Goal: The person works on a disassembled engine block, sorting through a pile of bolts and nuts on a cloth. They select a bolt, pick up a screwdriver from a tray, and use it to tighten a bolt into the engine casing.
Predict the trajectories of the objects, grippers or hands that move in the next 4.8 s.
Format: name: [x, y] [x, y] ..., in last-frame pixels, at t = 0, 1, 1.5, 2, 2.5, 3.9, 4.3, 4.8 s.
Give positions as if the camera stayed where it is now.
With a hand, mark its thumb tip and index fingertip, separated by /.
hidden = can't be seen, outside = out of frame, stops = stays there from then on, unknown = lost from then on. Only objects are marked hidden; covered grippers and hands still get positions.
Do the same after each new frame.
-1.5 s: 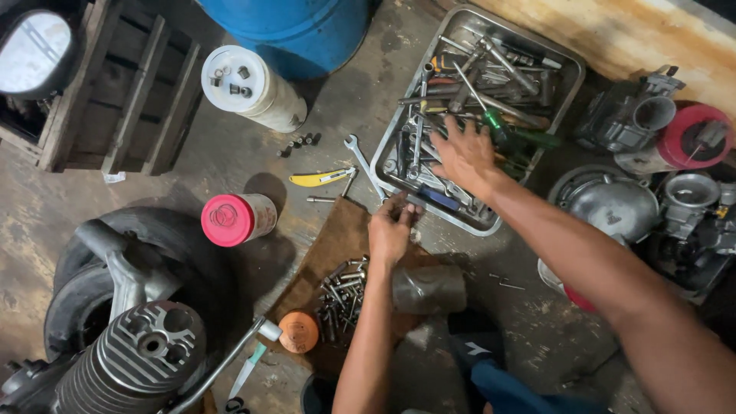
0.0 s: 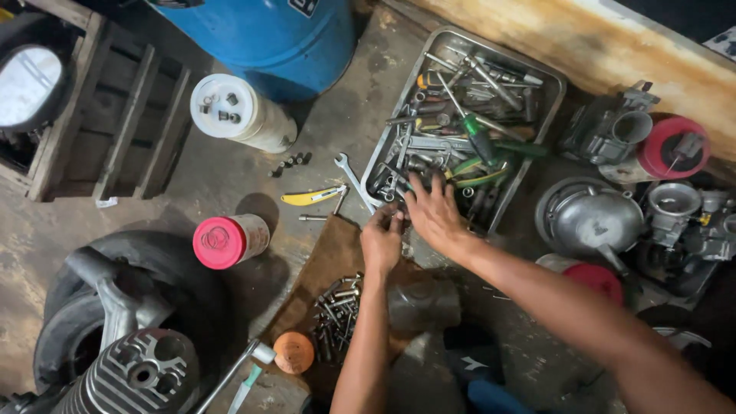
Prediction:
green-handled screwdriver: [469, 122] [469, 122] [451, 108] [445, 102] [444, 96] [454, 93] [461, 99] [455, 106]
wooden-handled tool: hidden hidden hidden [510, 135] [510, 122] [519, 114] stops
left hand: [400, 215]/[398, 207] [412, 215]/[412, 205] [421, 210]/[413, 201] [418, 193]/[410, 171] [410, 201]/[408, 201] [414, 202]/[402, 182] [417, 187]/[407, 169] [422, 192]/[422, 182]
right hand: [409, 213]/[414, 198] [458, 175]/[455, 160] [425, 161]/[432, 141] [421, 155]/[430, 134] [433, 135]/[433, 129] [448, 138]/[449, 138] [447, 142]/[448, 142] [440, 156]/[438, 149]

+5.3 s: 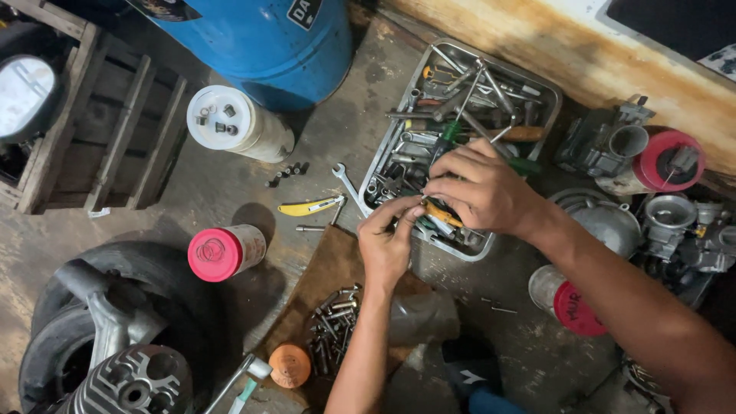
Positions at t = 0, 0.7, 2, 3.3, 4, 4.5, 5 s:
green-handled screwdriver: [452, 130] [452, 130] [452, 130] [486, 164] [493, 160] stops
wooden-handled tool: [519, 133] [519, 133] hidden [532, 186] [514, 180] stops
steel T-handle socket wrench: hidden hidden hidden [494, 151] [467, 166] [480, 190] [480, 190]
left hand: [423, 208]/[422, 201] [427, 223]/[428, 219] [414, 203]/[417, 198] [415, 200]/[417, 198] [417, 199]/[420, 199] stops
right hand: [432, 192]/[429, 191] [434, 214]/[438, 212] [472, 181]/[475, 165] [429, 198]/[446, 182] [450, 193]/[446, 182] [465, 189]/[474, 179] [486, 167]/[482, 158]

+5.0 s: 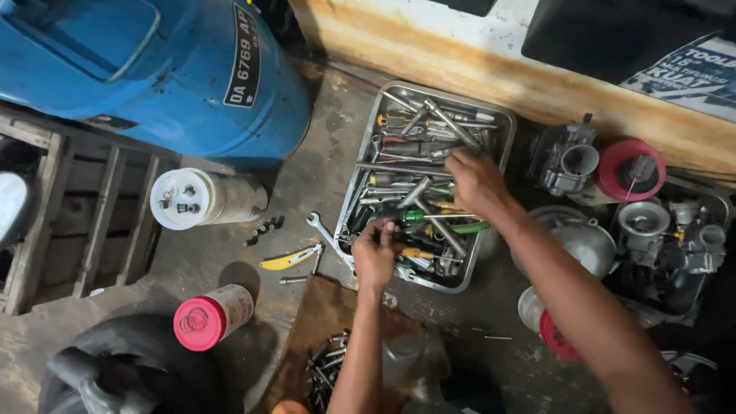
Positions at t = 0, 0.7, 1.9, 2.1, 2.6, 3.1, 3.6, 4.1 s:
right hand: [456, 181]/[450, 173] [470, 178]/[470, 169] [433, 177]/[443, 160] [434, 176]/[443, 159] [432, 172]/[440, 158] [432, 188]/[434, 176] [421, 154]/[413, 135] [412, 168]/[411, 154]

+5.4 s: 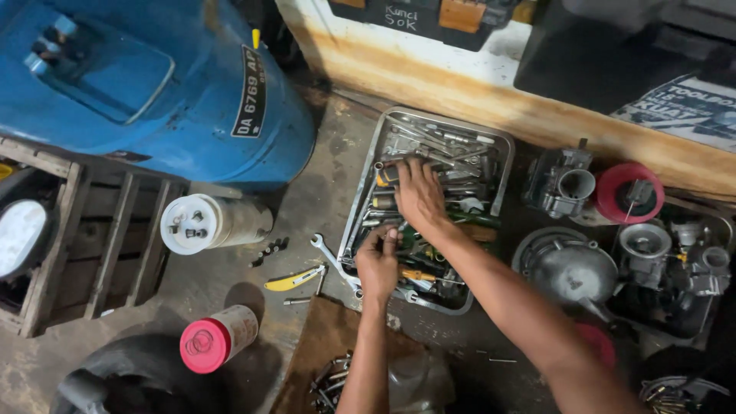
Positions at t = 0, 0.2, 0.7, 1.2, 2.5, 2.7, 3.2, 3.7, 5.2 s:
steel three-way socket wrench: hidden hidden hidden [438, 148] [445, 167] [445, 167] [445, 167] [446, 144] [441, 141]
right hand: [399, 189]/[399, 163] [397, 183]/[400, 158] [411, 171]/[434, 150] [461, 158]/[466, 146] [469, 180]/[469, 167] [466, 180]/[469, 163] [482, 149]/[485, 146] [471, 154]/[471, 142] [461, 174]/[455, 170]

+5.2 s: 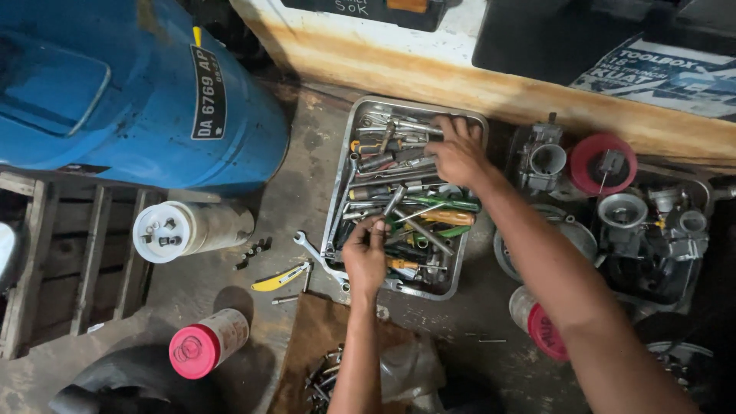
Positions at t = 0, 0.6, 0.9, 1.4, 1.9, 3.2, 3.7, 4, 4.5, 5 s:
steel three-way socket wrench: [412, 128] [411, 126] [411, 125] [410, 119] [404, 116] [402, 114] [402, 114] [402, 114] [402, 114] hidden
left hand: [381, 223]/[385, 218] [383, 225]/[386, 221] [379, 225]/[383, 220] [377, 227]/[381, 223] [381, 228]/[385, 223] [378, 230]/[382, 227] [376, 231]/[380, 225] [376, 230]/[380, 225] [322, 241]/[325, 230] [302, 300]/[309, 285]
right hand: [437, 159]/[431, 156] [433, 167]/[425, 156] [435, 173]/[429, 169] [432, 165]/[410, 144] [406, 159]/[405, 151] [422, 157]/[400, 146] [422, 157]/[398, 148] [420, 152]/[405, 134] [426, 151]/[432, 145] [449, 203]/[436, 183]

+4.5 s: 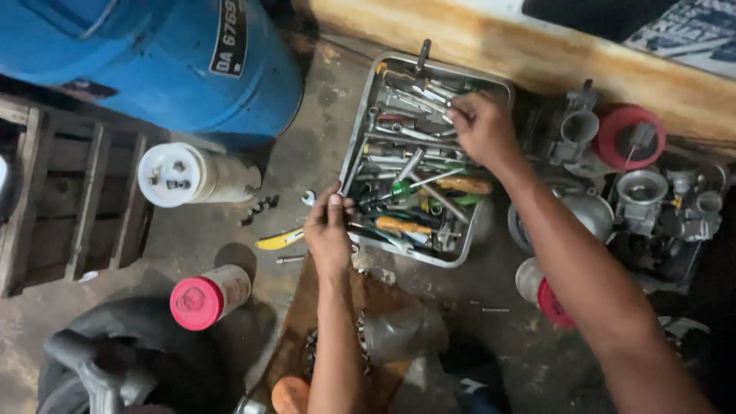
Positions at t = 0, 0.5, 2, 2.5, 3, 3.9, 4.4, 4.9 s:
small metal nut: [449, 113] hidden [327, 353] [324, 362] [327, 361] outside outside outside
left hand: [334, 199]/[338, 188] [309, 255]/[317, 243] [308, 348]/[319, 333] [315, 356]/[318, 338] [332, 373]/[318, 353] outside outside outside
right hand: [448, 115]/[454, 110] [469, 167]/[458, 146] [346, 356]/[337, 345] [350, 363]/[334, 353] [339, 365]/[326, 349] outside outside outside

